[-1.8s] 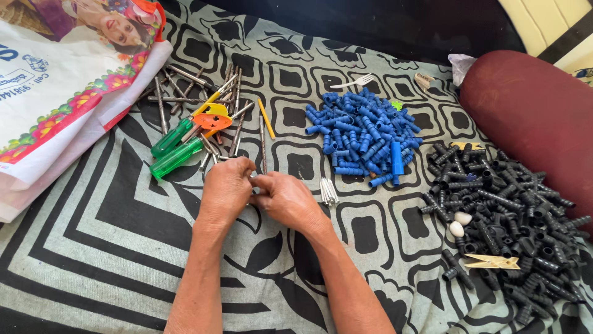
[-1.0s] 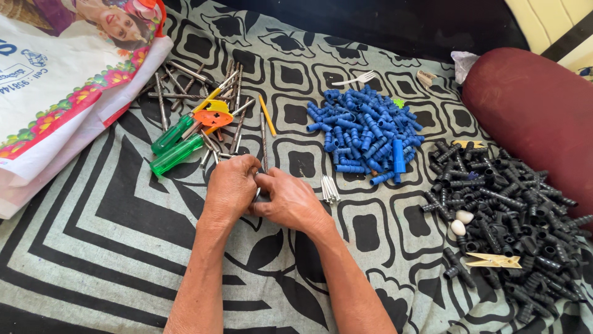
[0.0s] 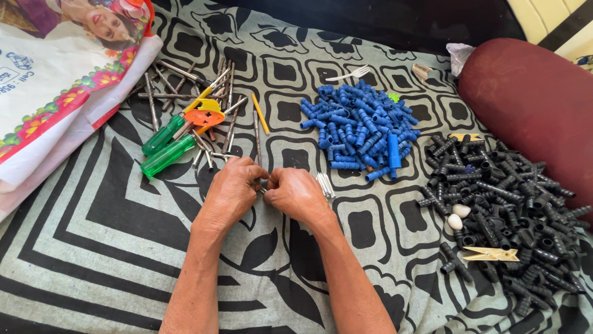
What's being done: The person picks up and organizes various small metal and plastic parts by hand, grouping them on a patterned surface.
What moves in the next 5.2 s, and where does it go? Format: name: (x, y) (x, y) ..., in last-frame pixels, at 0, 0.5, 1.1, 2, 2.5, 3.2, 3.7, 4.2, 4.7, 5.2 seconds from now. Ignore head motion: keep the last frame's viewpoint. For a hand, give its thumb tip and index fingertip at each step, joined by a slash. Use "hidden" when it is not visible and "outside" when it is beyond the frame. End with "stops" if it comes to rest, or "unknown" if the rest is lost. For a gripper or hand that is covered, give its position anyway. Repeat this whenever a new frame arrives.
silver nail: (262, 188) (277, 185) (309, 181) hidden hidden hidden hidden hidden hidden hidden
silver nail: hidden hidden hidden (267, 187) (267, 187) (283, 183) (291, 183) (299, 183) hidden hidden
left hand: (256, 185)/(266, 177) (273, 187)/(275, 180) (301, 178)/(306, 176) (318, 205)/(326, 176) (319, 206)/(320, 184) (281, 176)/(284, 174) (272, 174)/(279, 171) (295, 187)/(306, 170) (303, 206)/(317, 183) (306, 206)/(320, 185)
right hand: (272, 195)/(273, 190) (285, 186)/(281, 179) (315, 185)/(316, 181) (332, 184)/(332, 187) (334, 180)/(335, 184) (288, 183)/(288, 186) (279, 192)/(278, 188) (307, 186)/(308, 180) (338, 188)/(341, 193) (330, 185)/(330, 183)

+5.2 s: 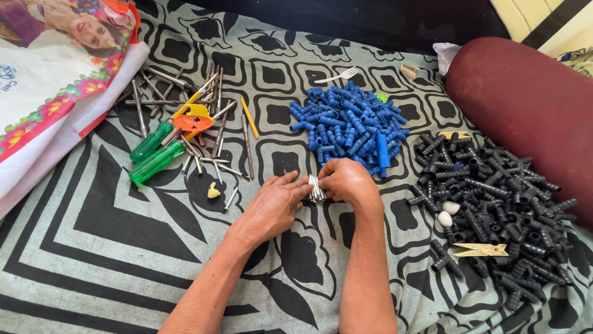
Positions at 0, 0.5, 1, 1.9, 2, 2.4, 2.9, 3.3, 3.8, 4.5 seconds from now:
left hand: (297, 206)/(311, 184) (307, 213)/(306, 176) (312, 209)/(307, 178) (313, 210)/(318, 178) (313, 210)/(319, 178) (313, 204)/(318, 184) (315, 204)/(322, 185) (309, 202)/(316, 183) (314, 199)/(322, 185) (318, 204)/(321, 191)
right hand: (321, 184)/(320, 182) (323, 180)/(318, 172) (326, 177)/(316, 173) (327, 201)/(315, 179) (327, 202)/(315, 178) (323, 210)/(314, 180) (324, 200)/(316, 181) (332, 201)/(324, 183) (330, 201)/(321, 184) (323, 204)/(320, 185)

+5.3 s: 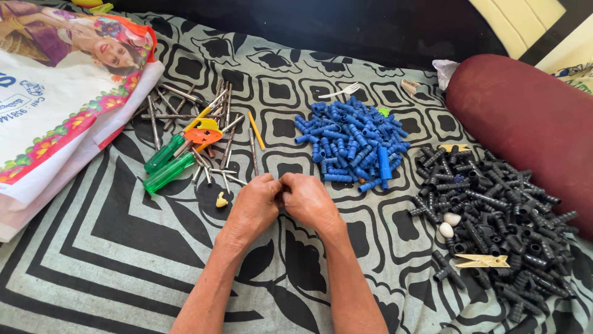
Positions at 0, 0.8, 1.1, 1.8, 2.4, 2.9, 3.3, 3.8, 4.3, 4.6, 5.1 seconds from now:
silver nail: (238, 204) (238, 204) (238, 206) (236, 210) (255, 194) (270, 182) (316, 180) hidden hidden hidden hidden
silver nail: (236, 179) (236, 179) (236, 179) (236, 179) (236, 179) (236, 179) (236, 179) (236, 179) (236, 179) (236, 179) (251, 182)
left hand: (278, 197)/(281, 191) (224, 188)/(225, 180) (224, 198)/(228, 189) (204, 178)/(207, 169) (239, 202)/(239, 196) (267, 178)/(270, 165) (302, 199)/(309, 180) (313, 213)/(318, 181) (312, 211)/(315, 180) (287, 193)/(290, 179) (254, 190)/(253, 181)
right hand: (285, 190)/(282, 185) (233, 203)/(233, 193) (229, 208)/(225, 192) (238, 218)/(229, 210) (250, 201)/(245, 197) (271, 184)/(273, 180) (318, 189)/(316, 177) (323, 190)/(324, 188) (317, 185)/(318, 180) (291, 182)/(291, 174) (263, 190)/(264, 185)

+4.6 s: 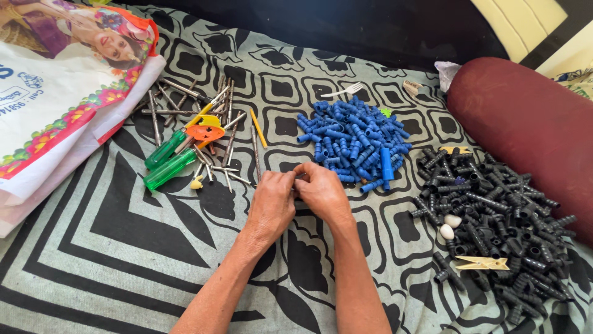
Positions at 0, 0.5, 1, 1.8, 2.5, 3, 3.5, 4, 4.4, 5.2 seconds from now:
silver nail: (239, 178) (253, 180) (268, 183) (262, 187) (299, 188) hidden hidden hidden hidden hidden
left hand: (291, 191)/(294, 176) (258, 187)/(257, 178) (263, 190)/(268, 172) (258, 191)/(265, 180) (292, 198)/(304, 170) (310, 218)/(317, 191) (309, 219)/(317, 189) (304, 218)/(302, 202) (278, 192)/(281, 188) (218, 162)/(216, 153)
right hand: (296, 180)/(296, 171) (267, 188)/(268, 182) (268, 188)/(271, 186) (267, 193)/(264, 191) (309, 189)/(310, 188) (339, 195)/(339, 197) (335, 183)/(334, 186) (292, 180)/(295, 178) (276, 172)/(276, 172) (267, 182)/(266, 179)

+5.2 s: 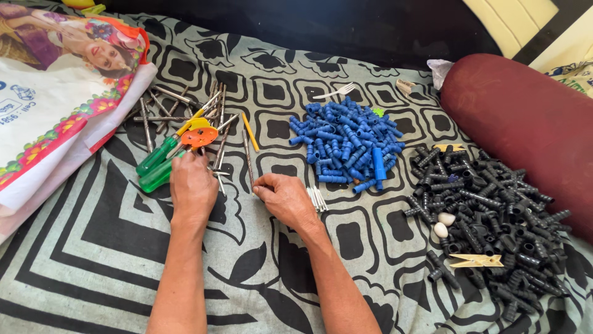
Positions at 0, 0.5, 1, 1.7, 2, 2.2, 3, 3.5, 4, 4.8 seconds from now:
silver nail: hidden (249, 206) (249, 206) (249, 206) (249, 206) (249, 206) (249, 206) (249, 206) (259, 206) (281, 190)
left hand: (208, 170)/(206, 160) (214, 170)/(233, 150) (199, 174)/(219, 147) (194, 165)/(209, 142) (202, 179)/(218, 162) (206, 180)/(220, 155) (212, 177)/(218, 167) (224, 189)/(237, 187) (257, 215)/(258, 204) (277, 187)/(281, 183)
right hand: (256, 188)/(255, 184) (256, 186)/(256, 182) (255, 190)/(254, 187) (256, 191)/(255, 187) (254, 193)/(253, 188) (253, 194)/(253, 188) (255, 189)/(252, 183) (260, 202)/(255, 194) (267, 215)/(271, 209) (286, 195)/(284, 192)

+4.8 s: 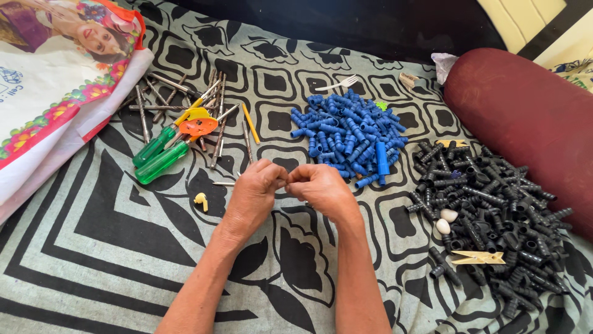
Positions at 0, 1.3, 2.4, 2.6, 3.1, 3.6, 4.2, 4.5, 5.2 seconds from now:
left hand: (280, 181)/(284, 177) (291, 201)/(302, 181) (249, 190)/(256, 183) (250, 192)/(260, 187) (251, 191)/(258, 190) (262, 188)/(267, 186) (288, 188)/(294, 176) (301, 211)/(308, 189) (301, 214)/(308, 191)
right hand: (289, 190)/(287, 187) (325, 185)/(326, 189) (259, 191)/(263, 187) (265, 198)/(269, 192) (267, 198)/(268, 193) (281, 200)/(282, 195) (304, 181)/(306, 180) (326, 186)/(328, 188) (327, 186)/(326, 189)

